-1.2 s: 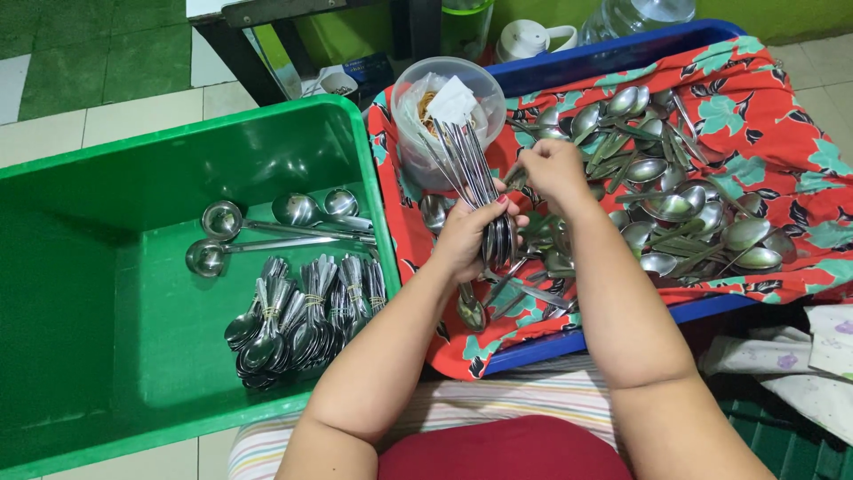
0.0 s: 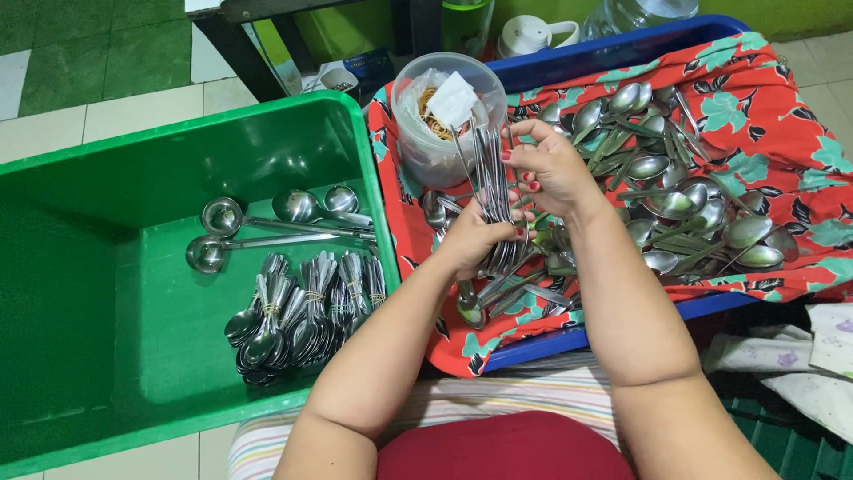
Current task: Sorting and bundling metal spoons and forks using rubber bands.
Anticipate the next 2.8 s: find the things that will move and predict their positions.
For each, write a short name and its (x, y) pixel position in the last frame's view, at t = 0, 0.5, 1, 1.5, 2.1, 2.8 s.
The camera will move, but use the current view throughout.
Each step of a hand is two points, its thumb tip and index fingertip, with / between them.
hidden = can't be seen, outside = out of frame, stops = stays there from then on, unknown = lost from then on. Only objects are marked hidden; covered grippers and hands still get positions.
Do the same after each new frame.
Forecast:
metal spoon: hidden hidden hidden (534, 152) (551, 149) (507, 185)
left hand: (521, 235)/(516, 196) (519, 219)/(511, 203) (519, 216)/(517, 201) (514, 205)/(509, 189) (515, 222)/(504, 188) (529, 231)/(515, 199)
right hand: (506, 156)/(508, 132) (508, 162)/(512, 159) (519, 192)/(526, 186) (545, 130)/(531, 134) (557, 113)/(534, 113) (502, 155)/(513, 113)

